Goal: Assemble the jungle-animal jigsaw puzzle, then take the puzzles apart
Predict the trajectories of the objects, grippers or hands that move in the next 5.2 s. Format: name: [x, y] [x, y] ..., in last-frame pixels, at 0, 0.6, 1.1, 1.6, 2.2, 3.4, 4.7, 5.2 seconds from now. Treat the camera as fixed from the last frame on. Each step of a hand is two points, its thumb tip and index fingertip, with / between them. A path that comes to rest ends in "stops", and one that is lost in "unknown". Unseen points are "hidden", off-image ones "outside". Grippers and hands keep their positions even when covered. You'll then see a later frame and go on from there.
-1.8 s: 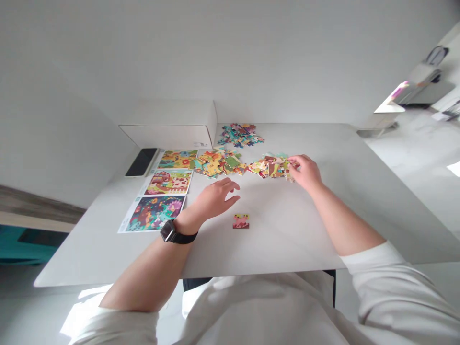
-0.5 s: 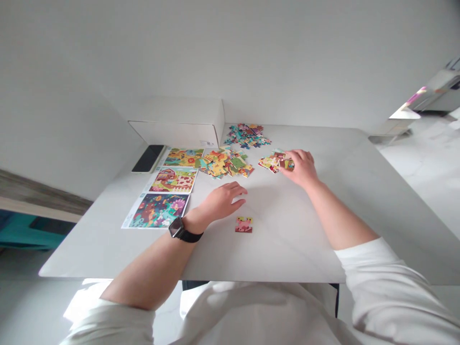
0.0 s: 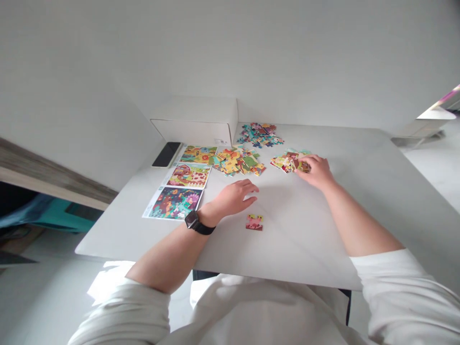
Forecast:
brown and lime-green puzzle piece: [303, 167] [285, 172] [270, 186] [268, 187] [270, 189] [271, 191] [264, 219] [262, 220]
left hand: [255, 198]/[257, 195] [257, 191]/[257, 191] [260, 186]/[257, 193] [258, 187]/[255, 192] [258, 186]/[255, 192] [258, 189]/[258, 195] [247, 218]/[247, 214] [249, 219]/[247, 214]
right hand: [295, 169]/[296, 163] [292, 178]/[286, 171] [278, 194]/[272, 187] [276, 197]/[273, 179] [276, 196]/[273, 182] [275, 199]/[270, 183] [267, 226]/[259, 221] [267, 228]/[259, 222]

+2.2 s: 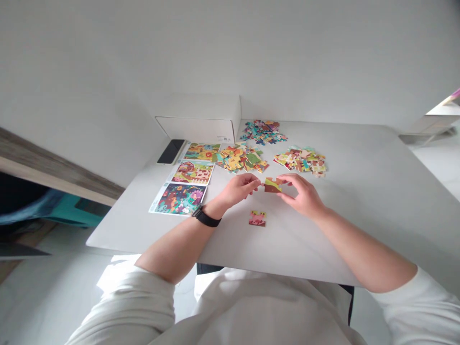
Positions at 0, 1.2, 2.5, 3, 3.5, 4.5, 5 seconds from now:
brown and lime-green puzzle piece: [273, 186] [274, 188] [267, 216] [265, 216] [265, 220] stops
left hand: [261, 182]/[259, 188] [262, 186]/[261, 191] [250, 214]/[250, 210] [252, 215]/[250, 211] [261, 213]/[255, 212] [261, 207]/[256, 207] [261, 206]/[257, 206]
right hand: [279, 193]/[277, 179] [278, 195]/[274, 180] [270, 222]/[262, 217] [270, 224]/[262, 218] [270, 224]/[265, 219] [300, 173]/[306, 162] [313, 169]/[317, 160]

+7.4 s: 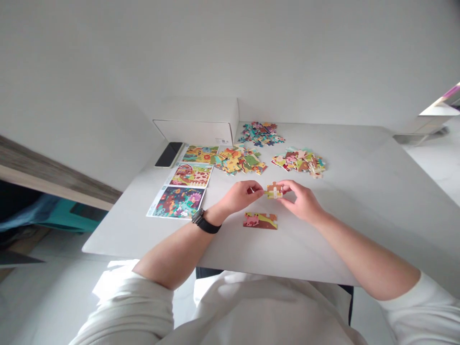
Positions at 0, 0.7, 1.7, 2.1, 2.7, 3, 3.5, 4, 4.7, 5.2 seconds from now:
green puzzle piece with white fence: [275, 191] [272, 190] [282, 188] [289, 205] [284, 223] [284, 223] [284, 224] [284, 224] [282, 220] [282, 220]
left hand: [263, 192]/[262, 195] [263, 191]/[259, 195] [264, 199]/[261, 200] [260, 217]/[260, 211] [258, 217]/[258, 214] [258, 217]/[258, 214] [258, 217]/[258, 214] [258, 217]/[258, 215] [261, 214]/[262, 210] [273, 226]/[286, 219]
right hand: [279, 198]/[276, 186] [279, 199]/[277, 181] [284, 195]/[280, 178] [292, 213]/[284, 199] [289, 230]/[278, 220] [288, 231]/[278, 221] [287, 229]/[278, 224] [285, 229]/[278, 225] [292, 197]/[288, 196] [313, 174]/[309, 171]

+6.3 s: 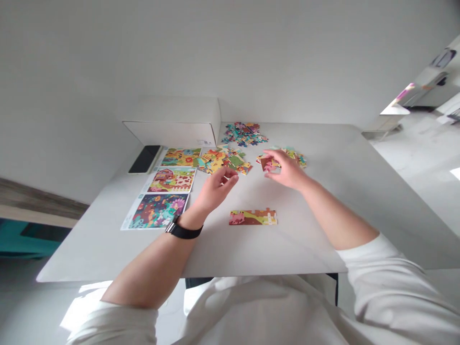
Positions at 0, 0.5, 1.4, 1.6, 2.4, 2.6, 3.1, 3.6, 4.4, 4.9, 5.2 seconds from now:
brown and pink corner puzzle piece: [268, 164] [255, 189] [254, 187] [254, 188] [251, 191] [249, 192] [228, 198] [220, 217] stops
left hand: [240, 177]/[237, 179] [250, 191]/[245, 194] [246, 195]/[244, 184] [246, 195]/[247, 186] [247, 197]/[250, 186] [245, 197]/[248, 186] [227, 202]/[232, 196] [219, 220]/[229, 216] [218, 224]/[229, 220] [221, 222]/[229, 222] [237, 202]/[238, 204]
right hand: [266, 175]/[261, 153] [259, 197]/[255, 176] [262, 193]/[260, 183] [260, 195]/[258, 184] [258, 198]/[256, 186] [257, 200]/[255, 185] [260, 198]/[254, 185] [256, 206]/[248, 201] [254, 220]/[248, 220] [254, 220]/[248, 220] [254, 216]/[248, 214]

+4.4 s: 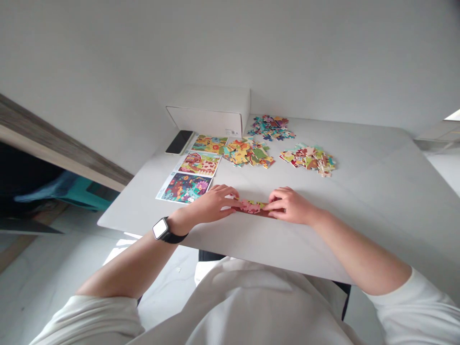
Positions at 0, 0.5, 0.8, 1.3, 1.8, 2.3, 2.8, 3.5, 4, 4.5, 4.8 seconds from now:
yellow-green puzzle piece: hidden hidden hidden hidden hidden hidden [299, 164] [291, 167] [273, 178] [267, 183] [268, 179]
left hand: [235, 209]/[245, 208] [237, 208]/[244, 210] [255, 192]/[256, 195] [258, 187]/[257, 188] [258, 191]/[260, 190] [258, 192]/[260, 191] [258, 192]/[260, 192] [259, 193]/[261, 193] [261, 178]/[259, 180] [266, 182]/[259, 182] [267, 181]/[257, 181]
right hand: [269, 213]/[263, 211] [269, 213]/[263, 212] [269, 209]/[263, 206] [274, 198]/[270, 197] [303, 170]/[300, 164] [297, 173]/[294, 168] [308, 170]/[307, 165] [291, 170]/[292, 168] [279, 184]/[279, 171] [276, 186]/[271, 173] [274, 181]/[274, 182]

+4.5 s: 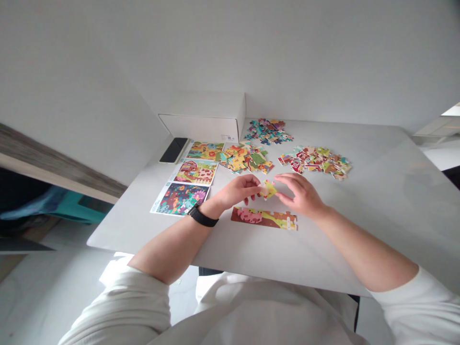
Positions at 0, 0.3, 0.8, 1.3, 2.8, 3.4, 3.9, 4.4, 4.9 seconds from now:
yellow-green puzzle piece: [267, 190] [269, 185] [270, 183] [263, 187] [267, 185] [267, 185] [265, 188] [249, 190] [243, 199]
left hand: [267, 190]/[260, 190] [268, 189]/[257, 188] [268, 190]/[261, 189] [260, 180]/[260, 183] [265, 185]/[258, 190] [259, 193]/[261, 180] [258, 194]/[264, 183] [245, 195]/[252, 186] [237, 202]/[248, 196]
right hand: [278, 193]/[271, 180] [275, 188]/[275, 189] [275, 187]/[276, 193] [274, 192]/[270, 180] [274, 195]/[273, 183] [273, 195]/[272, 183] [272, 196]/[271, 186] [273, 198]/[268, 189] [266, 220]/[258, 217]

